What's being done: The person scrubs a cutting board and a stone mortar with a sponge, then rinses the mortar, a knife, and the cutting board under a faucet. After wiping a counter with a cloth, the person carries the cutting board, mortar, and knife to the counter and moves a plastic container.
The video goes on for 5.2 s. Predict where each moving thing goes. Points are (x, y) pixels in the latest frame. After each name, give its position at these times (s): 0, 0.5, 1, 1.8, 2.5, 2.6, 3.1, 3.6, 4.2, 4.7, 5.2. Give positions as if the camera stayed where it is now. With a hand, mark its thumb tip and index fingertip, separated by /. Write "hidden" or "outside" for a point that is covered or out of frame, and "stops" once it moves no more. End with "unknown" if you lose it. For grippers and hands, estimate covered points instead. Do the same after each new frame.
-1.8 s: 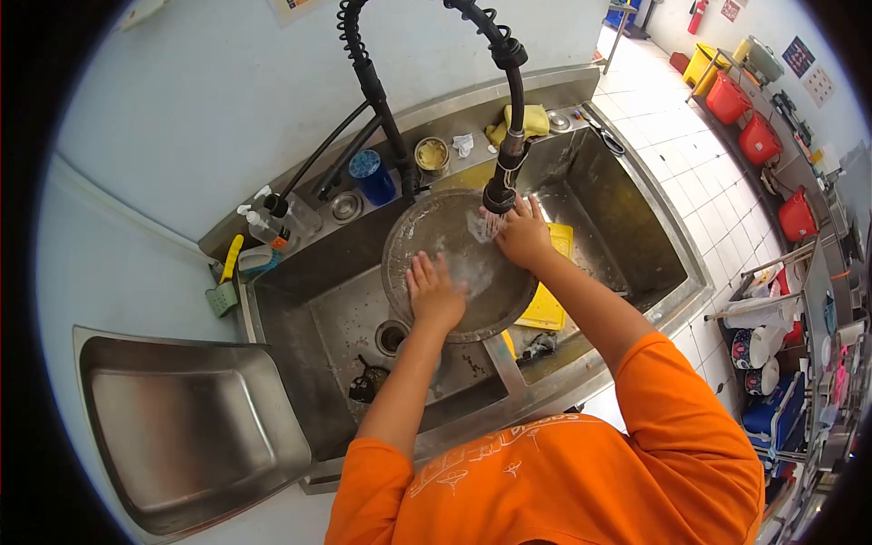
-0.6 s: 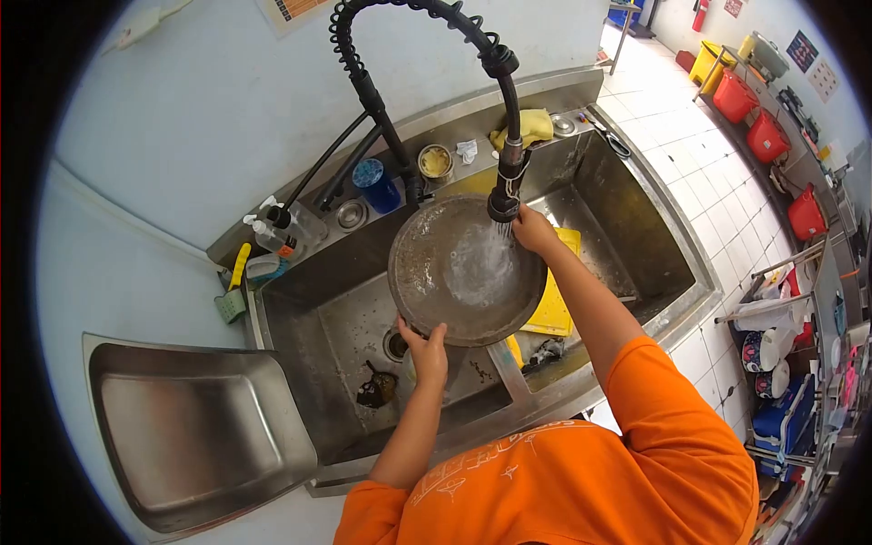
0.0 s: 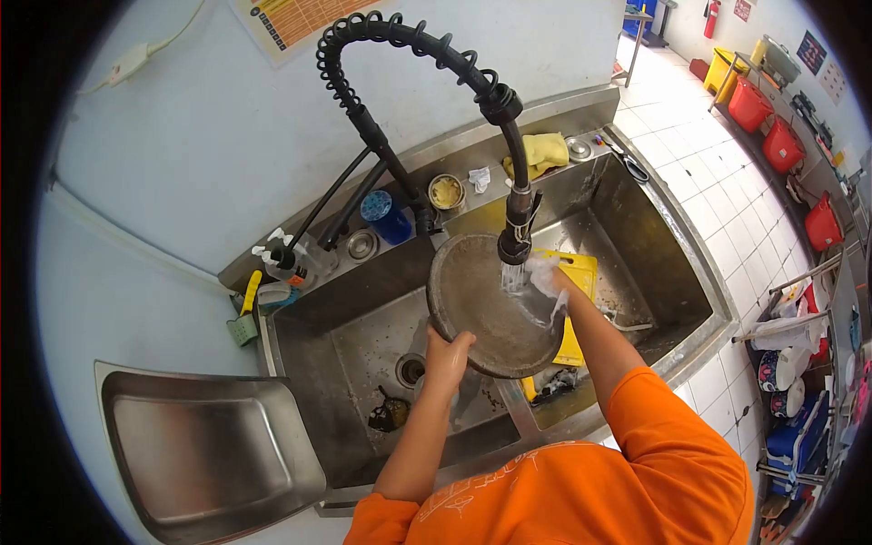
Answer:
round stone mortar: (496, 305) (488, 310) (481, 311) (482, 311) (484, 311) (484, 311) (485, 309) (484, 309) stops
left hand: (469, 334)/(447, 316) (444, 347)/(437, 332) (419, 331)/(425, 324) (417, 324)/(402, 304) (419, 335)/(430, 320) (425, 334)/(429, 316) (426, 320)/(419, 295) (472, 323)/(451, 289) (535, 332)/(539, 297) (430, 278)/(411, 253) (409, 296)/(403, 290)
right hand: (527, 260)/(517, 264) (527, 244)/(538, 242) (484, 268)/(503, 234) (518, 250)/(531, 237) (543, 242)/(527, 253) (523, 233)/(527, 235) (437, 320)/(444, 287) (493, 284)/(493, 251) (547, 281)/(558, 260) (536, 279)/(554, 253) (416, 336)/(416, 299)

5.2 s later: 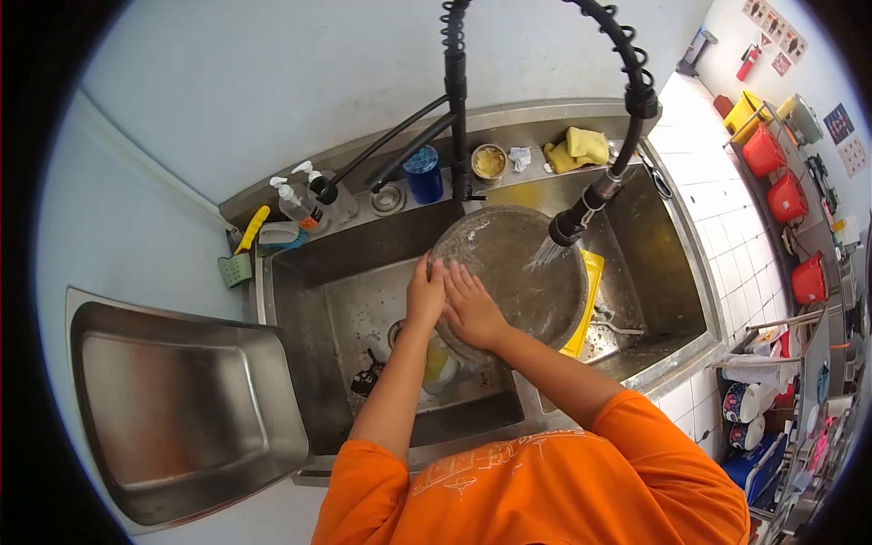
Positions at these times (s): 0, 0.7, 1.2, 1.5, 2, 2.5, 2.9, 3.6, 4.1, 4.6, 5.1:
round stone mortar: (507, 285) (502, 287) (505, 286) (520, 296) (561, 332) (656, 382) (753, 421) (804, 386) (819, 389) (821, 382) (819, 378)
left hand: (439, 258)/(429, 251) (447, 291)/(455, 289) (453, 308)/(463, 300) (493, 302)/(475, 276) (548, 333)/(536, 316) (630, 397)/(626, 373) (734, 418)/(737, 400) (809, 360)/(806, 355) (823, 370)/(820, 366) (822, 371)/(820, 367) (817, 371)/(813, 363)
right hand: (441, 300)/(447, 262) (485, 181)/(494, 179) (565, 258)/(584, 244) (570, 277)/(562, 281) (608, 325)/(609, 327) (681, 384)/(681, 378) (764, 435)/(768, 428) (800, 415)/(799, 418) (816, 411)/(815, 415) (821, 402)/(822, 402) (820, 396)/(823, 396)

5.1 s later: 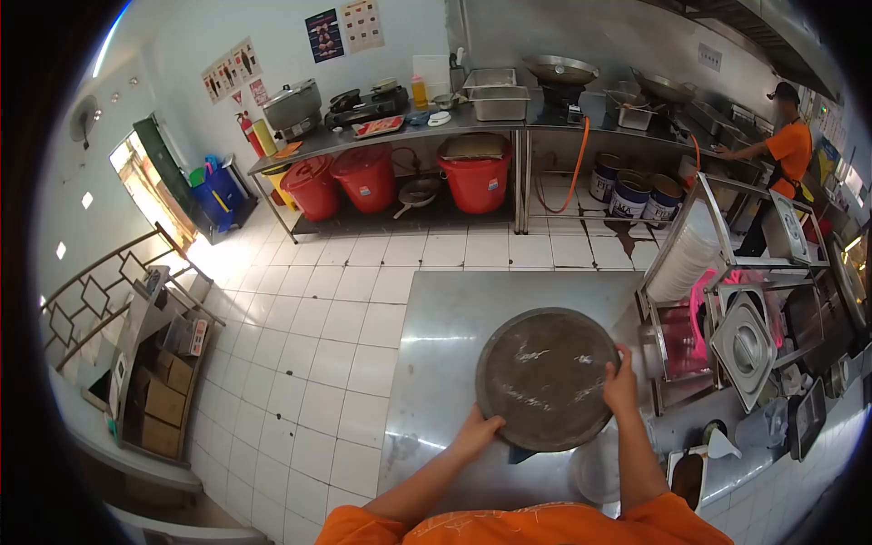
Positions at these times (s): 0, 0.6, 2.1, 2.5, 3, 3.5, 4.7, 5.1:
round stone mortar: (548, 379) (497, 447) hidden hidden hidden hidden hidden hidden
left hand: (504, 415)/(495, 394) outside/(421, 539) unknown
right hand: (610, 361)/(620, 342) (553, 441)/(555, 420) unknown

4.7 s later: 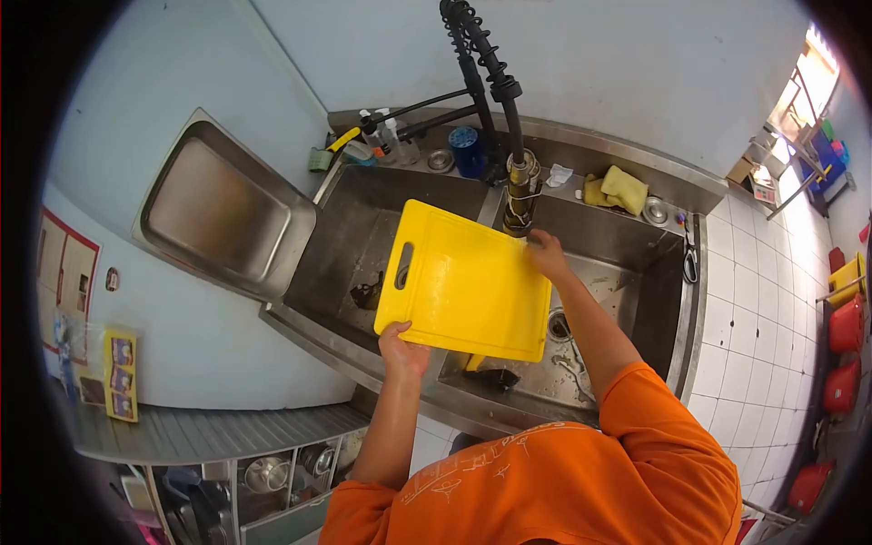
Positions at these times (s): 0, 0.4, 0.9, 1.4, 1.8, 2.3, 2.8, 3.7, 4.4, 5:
yellow cutting board: (466, 282) (459, 271) (482, 239) (565, 279) (564, 306) (571, 267) (521, 306) (511, 315) (597, 278) (588, 298)
left hand: (407, 316)/(411, 290) (407, 325)/(400, 295) (425, 298)/(419, 280) (491, 302)/(508, 298) (478, 297)/(483, 289) (490, 262)/(493, 261) (479, 308)/(476, 287) (459, 327)/(459, 311) (507, 234)/(521, 243) (499, 262)/(503, 256)
right hand: (525, 245)/(528, 233) (538, 246)/(530, 254) (566, 202)/(562, 191) (649, 233)/(633, 230) (644, 270)/(624, 266) (649, 256)/(637, 254) (588, 289)/(578, 292) (571, 253)/(569, 261) (681, 254)/(674, 254) (668, 302)/(658, 303)

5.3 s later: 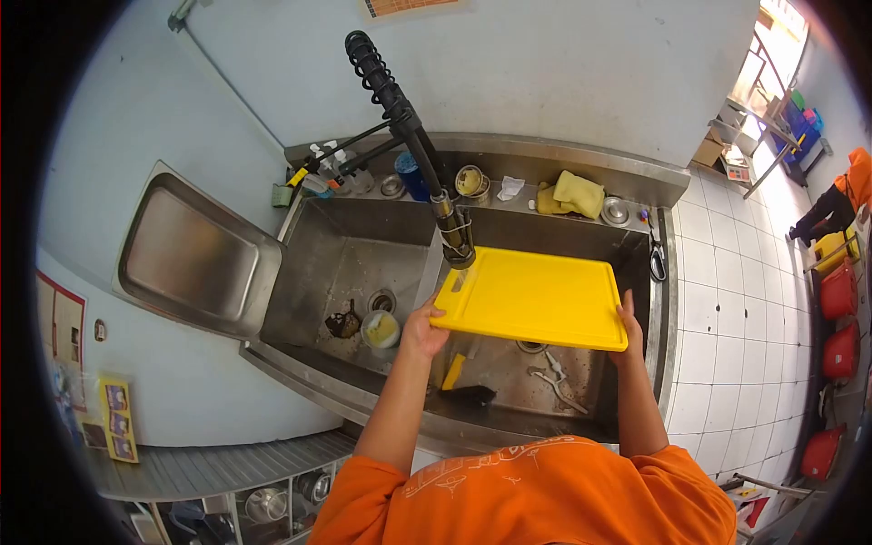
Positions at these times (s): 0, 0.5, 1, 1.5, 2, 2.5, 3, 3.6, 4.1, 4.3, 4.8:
yellow cutting board: (531, 298) (492, 325) (526, 389) (557, 471) (717, 502) hidden hidden hidden hidden hidden hidden
black stone pestle: (470, 395) (470, 395) (470, 395) (470, 395) (470, 395) (470, 395) (470, 395) (470, 395) (486, 389) (494, 345) (479, 298)
left hand: (441, 307)/(450, 282) (429, 363)/(430, 314) (481, 464)/(510, 402) (433, 478)/(466, 432) (595, 489)/(608, 452) (565, 479)/(562, 464) (506, 485)/(486, 466) (466, 370)/(458, 365) (477, 396)/(485, 380) (497, 347)/(494, 337) (481, 291)/(478, 286)
right hand: (624, 300)/(612, 288) (560, 326)/(547, 329) (564, 359)/(554, 357) (609, 439)/(595, 438) (718, 532)/(716, 522) outside outside (709, 435)/(709, 428) (642, 419)/(641, 416) (656, 427)/(653, 425) (657, 431)/(653, 429)

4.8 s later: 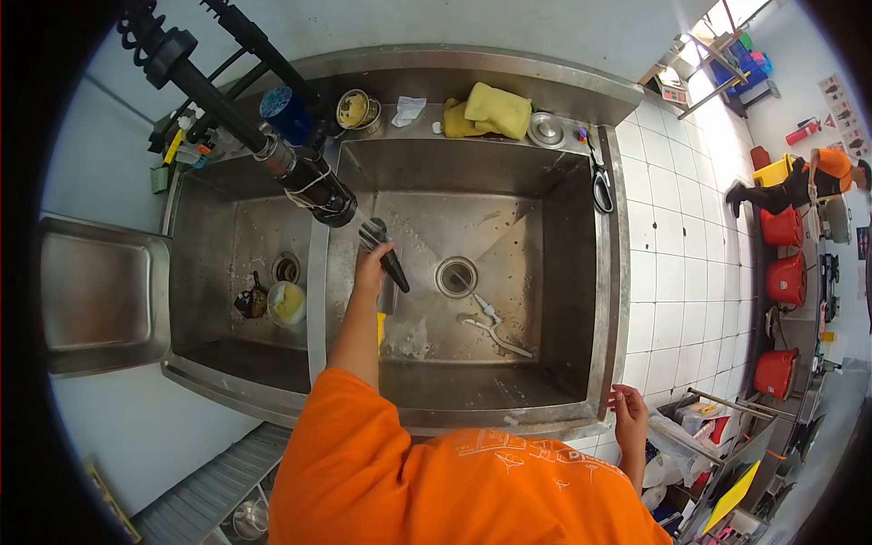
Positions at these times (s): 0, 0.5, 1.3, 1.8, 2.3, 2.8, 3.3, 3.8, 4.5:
black stone pestle: (384, 253) (376, 242) (320, 297) (218, 328) (197, 350) (185, 345) (185, 350) (193, 349) (214, 309)
yellow-handled knife: (383, 313) (383, 313) (383, 313) (383, 313) (401, 286) (367, 206) (375, 226) (363, 233) (236, 273)
left hand: (388, 240)/(384, 234) (370, 230)/(375, 214) (331, 268)/(333, 277) (231, 334)/(218, 319) (217, 353)/(201, 335) (206, 344)/(189, 326) (206, 349)/(188, 331) (214, 348)/(195, 330) (250, 305)/(234, 279)
right hand: (618, 388)/(613, 384) (626, 409)/(621, 404) (580, 391)/(573, 384) (385, 336)/(394, 340) (395, 316)/(410, 315) (362, 209)/(374, 197) (383, 225)/(382, 206) (386, 232)/(384, 207) (242, 275)/(236, 252)

